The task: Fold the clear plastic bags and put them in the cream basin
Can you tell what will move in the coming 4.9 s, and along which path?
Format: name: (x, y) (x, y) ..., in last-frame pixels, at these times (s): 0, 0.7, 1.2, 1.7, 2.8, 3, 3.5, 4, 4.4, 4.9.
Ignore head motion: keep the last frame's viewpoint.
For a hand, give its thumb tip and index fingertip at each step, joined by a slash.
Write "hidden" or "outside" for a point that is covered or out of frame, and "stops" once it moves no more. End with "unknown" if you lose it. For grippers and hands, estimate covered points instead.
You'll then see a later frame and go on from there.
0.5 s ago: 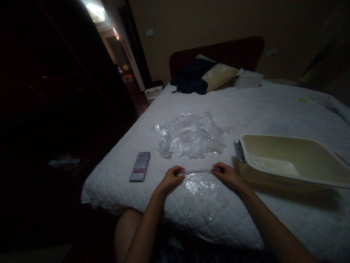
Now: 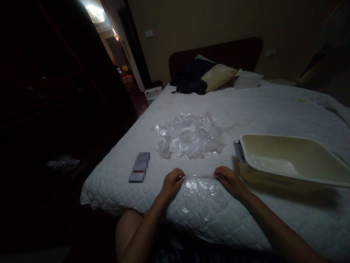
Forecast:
clear plastic bag: (201, 194) (201, 197) (199, 196) (200, 197) (204, 196) (204, 194) (199, 186) stops
left hand: (182, 179)/(185, 178) (182, 188)/(188, 186) (184, 190)/(190, 185) (184, 190)/(191, 185) (187, 182)/(186, 178) (185, 181)/(185, 179) (185, 173)/(183, 166) (184, 174)/(182, 168) (184, 174)/(182, 168) (184, 179)/(183, 168)
right hand: (218, 177)/(214, 177) (224, 184)/(215, 181) (206, 166)/(203, 163) (212, 171)/(207, 169) (223, 172)/(222, 170) (220, 170)/(220, 166) (211, 173)/(210, 169) (210, 172)/(208, 166) (211, 176)/(209, 170) (212, 175)/(213, 173)

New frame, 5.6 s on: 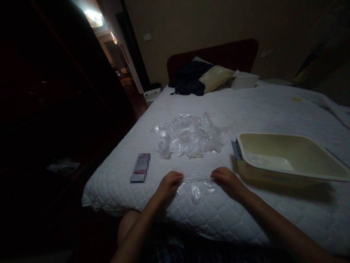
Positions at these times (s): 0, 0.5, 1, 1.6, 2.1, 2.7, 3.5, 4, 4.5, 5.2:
clear plastic bag: (196, 188) (201, 189) (207, 186) (199, 186) (200, 186) (198, 186) (198, 174) (198, 175) (198, 176) (199, 181)
left hand: (180, 182)/(185, 179) (179, 194)/(187, 188) (180, 193)/(187, 187) (178, 194)/(186, 186) (182, 186)/(184, 179) (182, 184)/(182, 178) (187, 170)/(184, 169) (185, 173)/(185, 170) (185, 174)/(185, 173) (182, 185)/(188, 183)
right hand: (215, 180)/(211, 179) (223, 183)/(214, 171) (191, 176)/(188, 169) (219, 168)/(215, 168) (224, 168)/(221, 167) (211, 177)/(209, 171) (214, 169)/(212, 166) (214, 171)/(212, 168) (215, 174)/(213, 173) (218, 184)/(214, 183)

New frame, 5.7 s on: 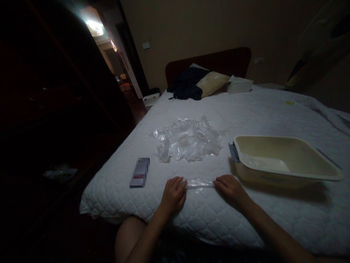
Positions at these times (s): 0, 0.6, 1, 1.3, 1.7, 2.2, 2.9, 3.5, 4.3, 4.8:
clear plastic bag: (200, 184) (202, 182) (211, 183) (196, 183) (202, 182) (203, 182) (208, 187) (195, 179) (195, 183) (197, 184)
left hand: (183, 191)/(187, 182) (187, 200)/(193, 189) (187, 200)/(193, 188) (187, 200)/(193, 188) (187, 200)/(193, 188) (193, 176)/(193, 174) (202, 187)/(202, 187) (194, 178)/(192, 179) (196, 177)/(194, 177) (198, 176)/(198, 177)
right hand: (218, 186)/(213, 184) (218, 183)/(216, 174) (197, 177)/(193, 171) (203, 176)/(199, 173) (226, 175)/(220, 174) (225, 177)/(221, 175) (228, 178)/(222, 175) (207, 174)/(203, 170) (200, 175)/(198, 171) (201, 177)/(198, 174)

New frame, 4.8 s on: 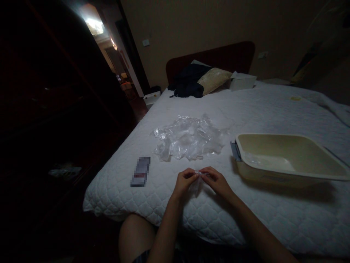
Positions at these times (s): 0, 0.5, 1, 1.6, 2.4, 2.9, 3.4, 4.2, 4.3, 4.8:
clear plastic bag: (197, 183) (199, 185) (199, 182) (200, 181) (204, 175) (199, 179) (199, 178) (201, 177) (200, 177) (198, 178)
left hand: (199, 175)/(198, 176) (199, 175)/(199, 174) (188, 173)/(195, 173) (198, 181)/(197, 179) (191, 176)/(192, 172) (196, 180)/(195, 174) stops
right hand: (201, 176)/(199, 173) (203, 175)/(202, 174) (206, 169)/(205, 169) (203, 168)/(203, 168) (210, 163)/(210, 162) (200, 169)/(201, 167) (205, 166)/(205, 163) (214, 165)/(212, 165) (216, 166)/(215, 166) (200, 171)/(200, 170)

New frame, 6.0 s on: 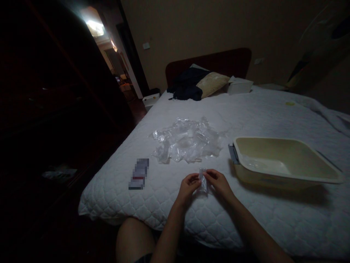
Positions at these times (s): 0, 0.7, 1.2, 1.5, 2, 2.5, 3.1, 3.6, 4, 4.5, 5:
clear plastic bag: (202, 183) (207, 182) (256, 154) (289, 135) (251, 147) (246, 155) (245, 160) (245, 164) (247, 163) (246, 162) (250, 162)
left hand: (201, 182)/(199, 175) (201, 184)/(199, 177) (199, 179)/(199, 179) (199, 179)/(200, 179) (199, 179)/(199, 178) (197, 179)/(199, 179) (197, 178)/(199, 179) (198, 178)/(199, 180) (198, 178)/(199, 179) (197, 178)/(198, 179) (195, 178)/(197, 179)
right hand: (203, 173)/(204, 173) (210, 169)/(210, 171) (262, 145)/(259, 145) (296, 130)/(294, 129) (254, 145)/(253, 145) (246, 152)/(249, 150) (240, 152)/(245, 154) (241, 166)/(243, 165) (251, 148)/(253, 150) (245, 160)/(254, 165) (212, 145)/(212, 149)

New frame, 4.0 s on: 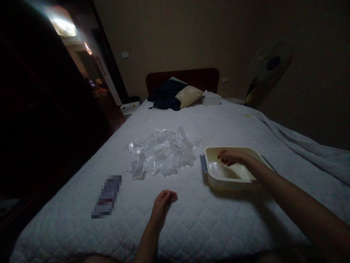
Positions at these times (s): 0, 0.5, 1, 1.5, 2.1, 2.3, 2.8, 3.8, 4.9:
clear plastic bag: hidden hidden hidden (181, 163) (178, 168) (179, 172) (173, 180) (170, 177) (175, 191)
left hand: (171, 192)/(173, 193) (171, 192)/(172, 193) (169, 193)/(171, 193) (170, 189)/(172, 192) (163, 176)/(166, 174) (159, 176)/(161, 175) (173, 187)/(173, 178) (161, 181)/(163, 180) (157, 197)/(159, 183)
right hand: (218, 157)/(219, 159) (214, 169)/(221, 172) (184, 157)/(185, 161) (179, 171)/(176, 169) (180, 171)/(178, 169) (180, 175)/(178, 174) (176, 185)/(171, 184) (174, 182)/(175, 177) (187, 179)/(188, 182)

